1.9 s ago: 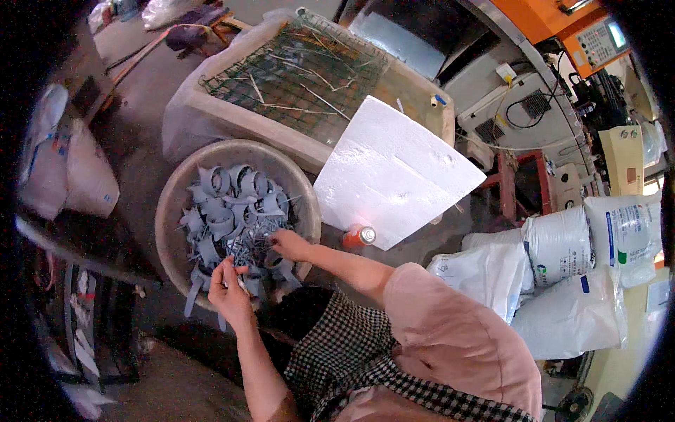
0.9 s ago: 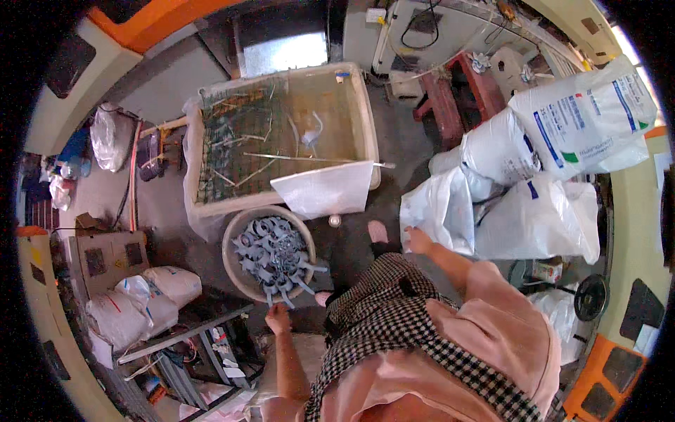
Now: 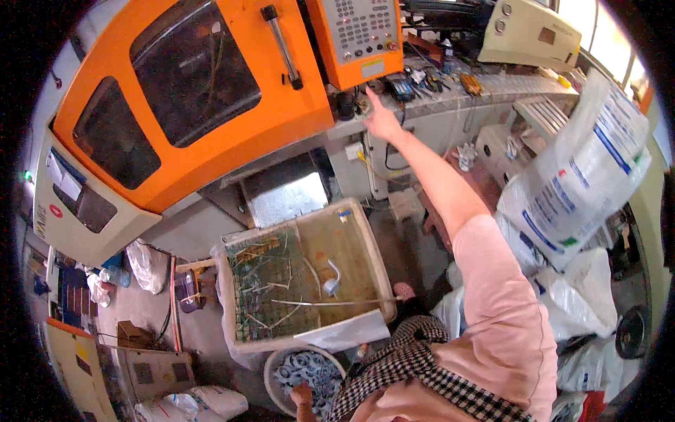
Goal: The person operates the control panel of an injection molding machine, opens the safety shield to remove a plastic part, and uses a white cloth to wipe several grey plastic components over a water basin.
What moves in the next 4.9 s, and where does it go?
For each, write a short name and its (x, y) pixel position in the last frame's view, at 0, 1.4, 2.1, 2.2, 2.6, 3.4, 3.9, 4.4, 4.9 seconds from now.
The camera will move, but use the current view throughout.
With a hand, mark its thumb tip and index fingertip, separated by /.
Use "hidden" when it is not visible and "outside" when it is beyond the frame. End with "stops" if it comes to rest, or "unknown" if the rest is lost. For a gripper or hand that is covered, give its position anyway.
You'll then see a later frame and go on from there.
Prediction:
long metal rod: (332, 303) (332, 303) (332, 303) (332, 303) (332, 303) (361, 300) (398, 288) (407, 288) (381, 290)
orange machine safety door: (190, 95) (195, 133) (272, 117) (281, 114) (323, 115) stops
left hand: (312, 376)/(314, 382) (371, 375)/(371, 377) (402, 385)/(402, 387) (409, 383)/(409, 385) (405, 386)/(409, 389) (390, 396)/(394, 398) (389, 389)/(392, 391) stops
right hand: (382, 123)/(386, 90) (290, 81)/(296, 82) (297, 84)/(302, 83) (300, 82)/(307, 81) (367, 244)/(365, 242) (430, 292)/(430, 287) (474, 274)/(475, 272) (477, 276)/(479, 274) (430, 281)/(433, 279)

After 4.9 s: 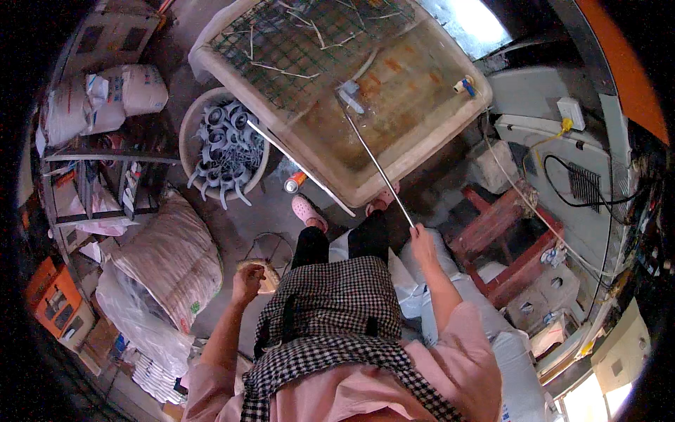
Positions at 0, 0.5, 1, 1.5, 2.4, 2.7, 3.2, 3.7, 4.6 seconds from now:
long metal rod: (380, 170) (399, 173) (387, 148) (380, 135) (368, 141) (367, 138) (328, 99) hidden hidden
grey plastic ring with handle: (350, 95) (346, 85) (354, 74) (352, 70) hidden hidden hidden hidden hidden
small white cloth: hidden hidden hidden hidden hidden hidden hidden (213, 184) (187, 190)
grey plastic ring with handle: hidden hidden hidden hidden hidden hidden (217, 149) (232, 142) (191, 154)
left hand: (261, 271)/(262, 270) (268, 270)/(269, 270) (270, 268)/(272, 267) (270, 270)/(272, 270) (281, 270)/(281, 269) (251, 273)/(252, 272) (187, 231)/(190, 232) (209, 171)/(214, 170) (176, 180)/(180, 175)
right hand: (413, 232)/(416, 233) (438, 256)/(442, 253) (423, 217)/(425, 215) (409, 187)/(411, 188) (399, 195)/(403, 190) (394, 195)/(400, 187) (368, 214)/(374, 213) (244, 133)/(253, 127) (216, 134)/(209, 127)

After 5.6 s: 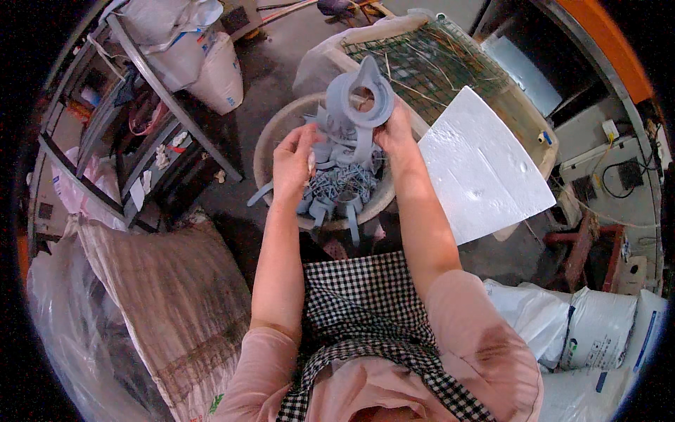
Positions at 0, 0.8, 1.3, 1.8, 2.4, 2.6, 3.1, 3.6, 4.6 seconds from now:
small white cloth: (311, 164) (313, 193) (137, 303) (217, 217) (284, 164) (276, 165) (273, 174) (274, 173) (324, 198)
grey plastic ring with handle: (360, 102) (347, 105) (59, 204) hidden hidden hidden hidden hidden hidden
grey plastic ring with handle: hidden hidden hidden hidden (361, 155) (358, 152) (357, 124) (339, 100) (345, 112)
left hand: (307, 128)/(318, 129) (326, 165)/(335, 174) (80, 292)/(103, 263) (56, 270)/(64, 233) (266, 134)/(288, 138) (255, 137)/(286, 135) (247, 143)/(289, 127) (254, 133)/(296, 137) (345, 179)/(348, 180)
right hand: (382, 86)/(366, 83) (365, 96)/(356, 88) (352, 102)/(335, 108) (358, 85)/(351, 92) (356, 170)/(376, 156) (357, 157)/(381, 152) (362, 125)/(370, 113) (369, 122)/(365, 82) (362, 118)/(365, 83)

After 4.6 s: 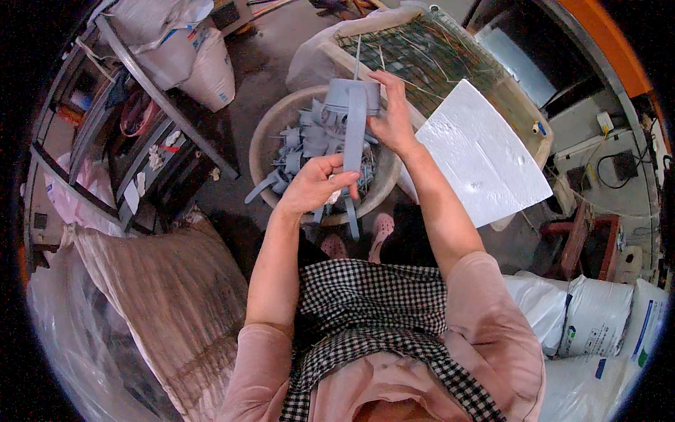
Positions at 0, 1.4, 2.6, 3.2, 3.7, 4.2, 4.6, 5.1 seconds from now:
small white cloth: (333, 196) (328, 181) (84, 294) (178, 301) (173, 225) (208, 213) (215, 212) (228, 213)
left hand: (356, 176)/(358, 177) (340, 170)/(335, 172) (53, 290)/(57, 238) (122, 332)/(144, 289) (166, 237)/(173, 213) (203, 212)/(208, 208) (197, 212)/(205, 207) (227, 181)/(242, 177)
right hand: (369, 111)/(374, 76) (373, 124)/(395, 73) (336, 130)/(340, 95) (347, 134)/(352, 102) (347, 133)/(353, 104) (348, 136)/(353, 110) (357, 159)/(356, 135) (276, 183)/(269, 157)

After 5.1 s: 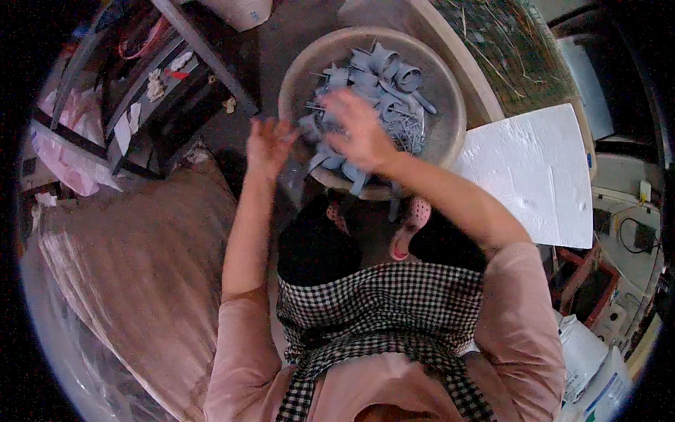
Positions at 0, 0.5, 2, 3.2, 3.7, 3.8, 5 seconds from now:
small white cloth: (243, 154) (259, 157) stops
grey plastic ring with handle: hidden (338, 110) (394, 93) (387, 93) (386, 118) (382, 113) (384, 79)
grey plastic ring with handle: hidden hidden hidden hidden hidden (403, 100) (425, 63)
left hand: (253, 120)/(271, 116) (269, 131)/(308, 128) (389, 136)/(377, 135) (386, 123)/(365, 114) (388, 135)/(360, 132) (385, 134)/(356, 131) (400, 113)/(392, 101)
right hand: (327, 139)/(325, 102) (354, 108)/(357, 85) (408, 122)/(421, 74) (392, 97)/(382, 85) (387, 125)/(382, 114) (399, 108)/(405, 101) (446, 55)/(425, 56)

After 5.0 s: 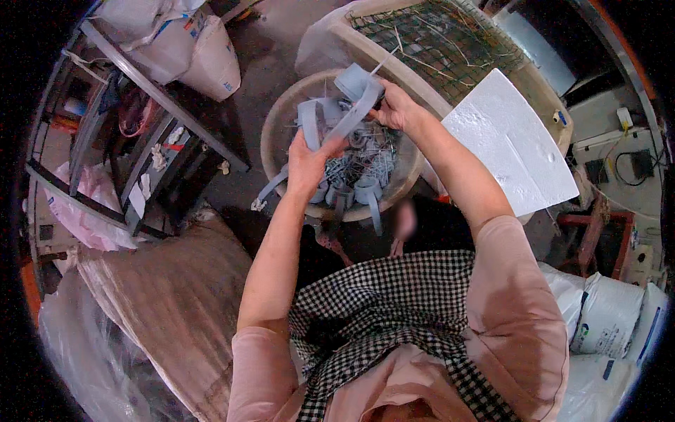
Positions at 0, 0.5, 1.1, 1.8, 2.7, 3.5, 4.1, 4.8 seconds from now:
grey plastic ring with handle: (316, 116) (326, 112) (326, 119) (273, 128) (279, 115) (275, 113) (295, 112) hidden
grey plastic ring with handle: (358, 91) (373, 103) (378, 119) (391, 119) (353, 139) (351, 122) (349, 102) (71, 342)
left hand: (335, 137)/(329, 130) (338, 156)/(327, 143) (342, 153)/(331, 143) (294, 137)/(286, 134) (295, 136)/(287, 136) (278, 124)/(282, 122) (311, 142)/(302, 139) (126, 365)/(109, 357)
right hand: (371, 78)/(356, 85) (383, 100)/(377, 83) (390, 116)/(386, 100) (403, 117)/(397, 114) (352, 137)/(342, 129) (368, 115)/(347, 102) (361, 86)/(362, 51) (313, 116)/(313, 92)

